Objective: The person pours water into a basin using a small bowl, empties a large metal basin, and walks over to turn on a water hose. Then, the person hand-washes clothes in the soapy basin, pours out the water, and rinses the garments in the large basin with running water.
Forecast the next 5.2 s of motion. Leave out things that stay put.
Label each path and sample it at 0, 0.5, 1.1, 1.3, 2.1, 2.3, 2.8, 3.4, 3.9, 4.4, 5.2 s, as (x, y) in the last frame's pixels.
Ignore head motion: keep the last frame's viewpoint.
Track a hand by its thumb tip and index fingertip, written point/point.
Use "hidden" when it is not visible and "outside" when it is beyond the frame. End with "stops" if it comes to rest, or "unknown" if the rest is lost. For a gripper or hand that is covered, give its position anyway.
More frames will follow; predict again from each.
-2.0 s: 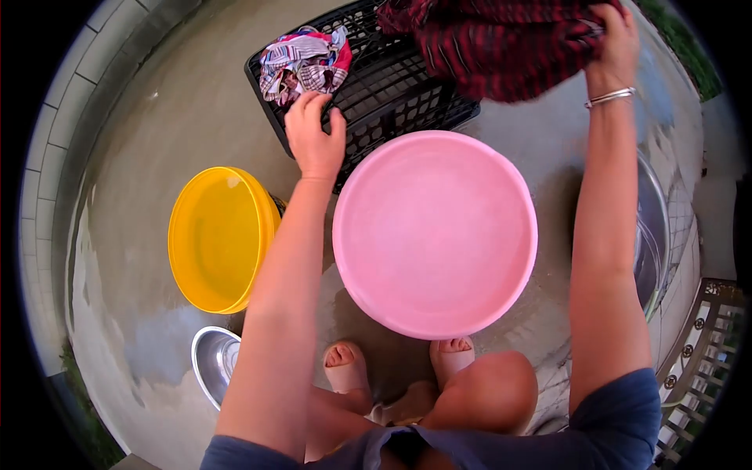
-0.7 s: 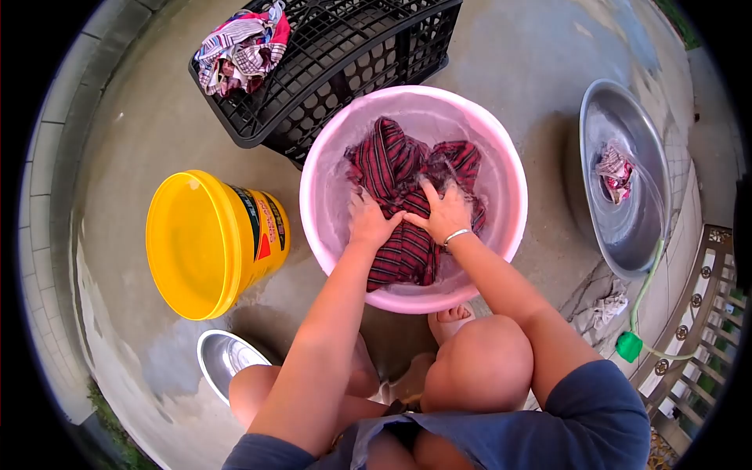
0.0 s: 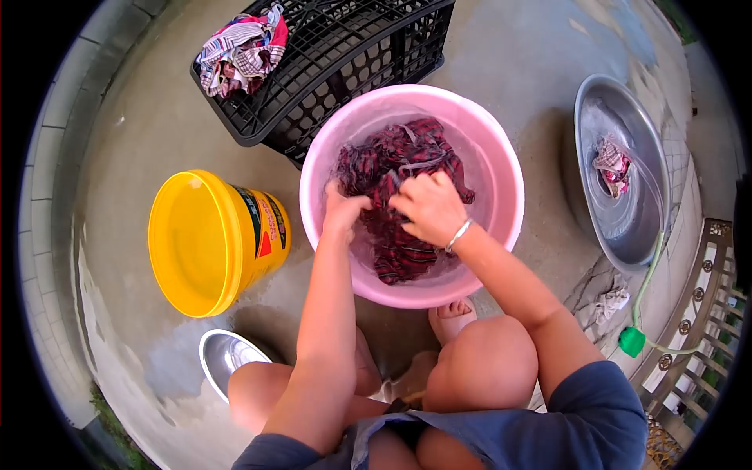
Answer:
red and black striped garment: (394, 188) (407, 193) (413, 209) (412, 206) (421, 234) (397, 225) (399, 208) (411, 198) (413, 140) (435, 204) (411, 189)
left hand: (367, 191)/(356, 184) (403, 219)/(378, 191) (392, 203)/(374, 207) (365, 197)/(356, 199) (325, 170)/(331, 155) (268, 159)/(278, 150) (309, 221)/(316, 181) (426, 248)/(424, 232) (158, 44)/(168, 30) unknown
right hand: (407, 220)/(400, 208) (409, 233)/(431, 192) (448, 175)/(455, 176) (479, 158)/(474, 156) (508, 204)/(481, 182) (514, 166)/(498, 149) (534, 62)/(507, 64) (426, 197)/(452, 184) (611, 8)/(612, 9) unknown

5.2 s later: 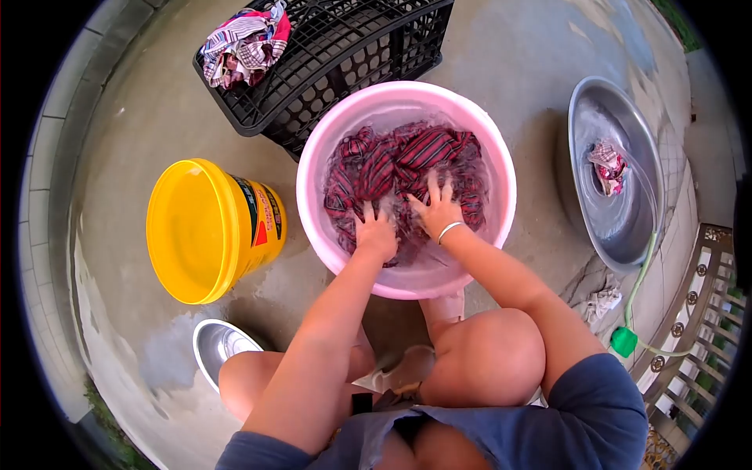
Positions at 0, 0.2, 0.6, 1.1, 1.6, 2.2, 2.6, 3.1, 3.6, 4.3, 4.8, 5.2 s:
red and black striped garment: (405, 182) (407, 190) (406, 193) (403, 191) (409, 186) (404, 196) (408, 183) (399, 194) (409, 197) (397, 192) (409, 186) (412, 197)
left hand: (397, 241)/(391, 216) (397, 251)/(389, 225) (417, 216)/(415, 195) (406, 209)/(399, 198) (405, 190)/(417, 191) (408, 195)/(405, 205) (386, 185)/(395, 175) (429, 247)/(425, 249) (361, 155)/(368, 167) (359, 141)/(406, 138) (440, 188)/(436, 173) (415, 180)/(393, 151)
right hand: (419, 222)/(410, 196) (420, 242)/(416, 220) (456, 174)/(467, 179) (447, 163)/(456, 161) (413, 187)/(428, 196) (429, 165)/(438, 160) (398, 205)/(411, 205) (388, 141)/(404, 112) (415, 138)/(414, 133) (391, 138)/(403, 137) (402, 141)/(400, 151) (425, 112)/(422, 119)

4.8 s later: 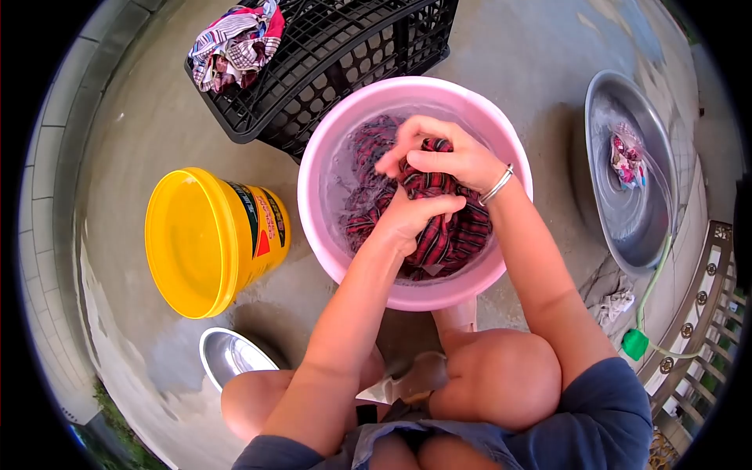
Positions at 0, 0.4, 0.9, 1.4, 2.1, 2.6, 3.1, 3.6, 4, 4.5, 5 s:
red and black striped garment: (421, 197) (422, 204) (414, 201) (416, 198) (442, 187) (420, 203) (427, 193) (412, 196) (404, 186) (427, 207) (411, 209)
left hand: (454, 198)/(450, 180) (426, 186)/(401, 154) (385, 159)/(383, 160) (394, 145)/(391, 146) (368, 154)/(385, 147) (380, 141)/(410, 136) (457, 213)/(458, 186) (448, 203)/(428, 170) (375, 133)/(419, 122) (412, 150)/(407, 162) (370, 143)/(358, 154)
right hand: (412, 149)/(410, 159) (435, 111)/(432, 118) (415, 142)/(426, 139) (418, 142)/(436, 140) (366, 168)/(391, 178) (413, 146)/(423, 142) (441, 153)/(401, 134) (405, 154)/(409, 151) (394, 220)/(387, 206) (441, 137)/(447, 133) (431, 142)/(442, 132)

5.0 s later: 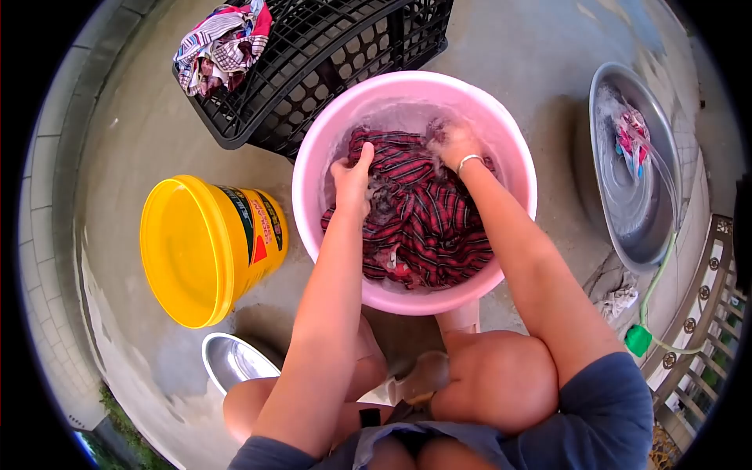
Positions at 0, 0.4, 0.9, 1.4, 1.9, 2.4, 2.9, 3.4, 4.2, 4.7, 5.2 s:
red and black striped garment: (411, 209) (416, 211) (416, 208) (411, 207) (415, 213) (428, 194) (412, 210) (412, 185) (385, 185) (426, 190) (426, 177)
left hand: (367, 143)/(354, 153) (365, 140)/(378, 144) (450, 189)/(445, 163) (458, 192)/(442, 163) (378, 162)/(348, 156) (352, 146)/(360, 137) (384, 177)/(365, 159) (319, 176)/(323, 196) (270, 174)/(288, 166) (426, 186)/(418, 157) (390, 158)/(382, 135)
right hand: (431, 139)/(442, 128) (375, 143)/(401, 128) (407, 130)/(419, 120) (392, 140)/(403, 141) (423, 155)/(422, 142) (361, 170)/(378, 167) (452, 161)/(459, 155) (474, 104)/(478, 86) (457, 145)/(465, 150) (542, 122)/(546, 92) (524, 134)/(534, 103)

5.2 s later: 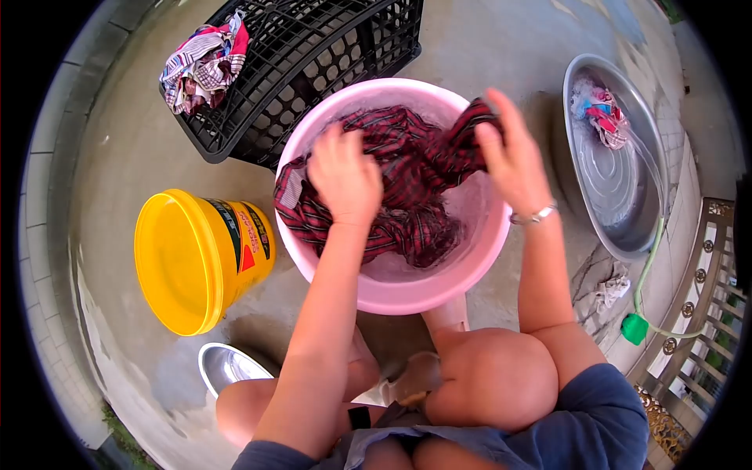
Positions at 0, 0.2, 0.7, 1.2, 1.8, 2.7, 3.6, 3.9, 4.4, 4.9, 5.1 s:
red and black striped garment: (394, 179) (386, 196) (369, 189) (367, 201) (393, 187) (377, 189) (331, 196) hidden (392, 218) (388, 177) (381, 181)
left hand: (362, 163)/(353, 142) (392, 191)/(382, 157) (371, 163)/(395, 175) (436, 222)/(428, 207) (366, 228)/(366, 222) (272, 142)/(275, 137) (104, 127)/(120, 84) unknown
right hand: (483, 128)/(494, 98) (441, 162)/(454, 137) (383, 173)/(396, 164) (402, 165)/(413, 141) (431, 162)/(444, 142) (457, 153)/(451, 137) (591, 143)/(595, 90) unknown

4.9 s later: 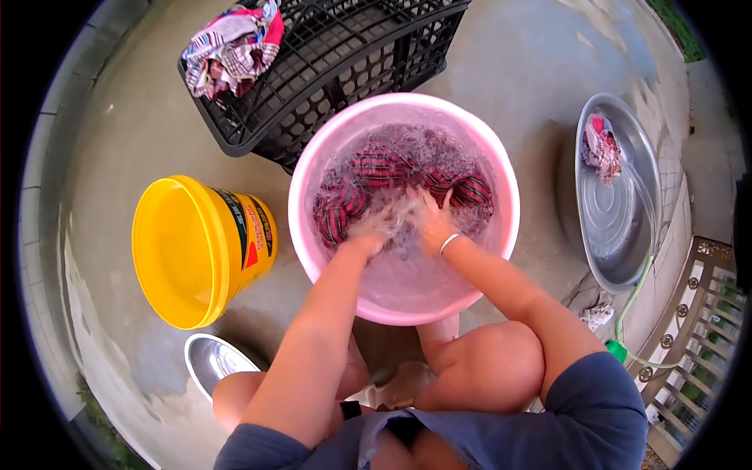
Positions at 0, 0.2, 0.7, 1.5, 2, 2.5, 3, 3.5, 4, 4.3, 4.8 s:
red and black striped garment: (402, 190) (393, 193) (423, 230) (427, 219) (402, 191) (409, 219) (403, 221) (405, 214) (414, 227) (431, 213) (438, 231)
left hand: (393, 230)/(394, 205) (381, 228)/(382, 221) (172, 65)/(244, 39) (377, 155)/(375, 146) (395, 229)/(386, 208) (409, 232)/(386, 231) (402, 165)/(410, 171) (386, 204)/(392, 201) (416, 152)/(437, 151) (479, 219)/(459, 171) (443, 236)/(467, 220)
right hand: (414, 230)/(401, 209) (427, 228)/(417, 210) (565, 158)/(571, 113) (493, 160)/(486, 127) (437, 232)/(425, 216) (449, 185)/(466, 166) (430, 175)/(436, 167) (422, 178)/(440, 175) (435, 216)/(448, 204) (460, 115)/(454, 123) (472, 179)/(451, 169)

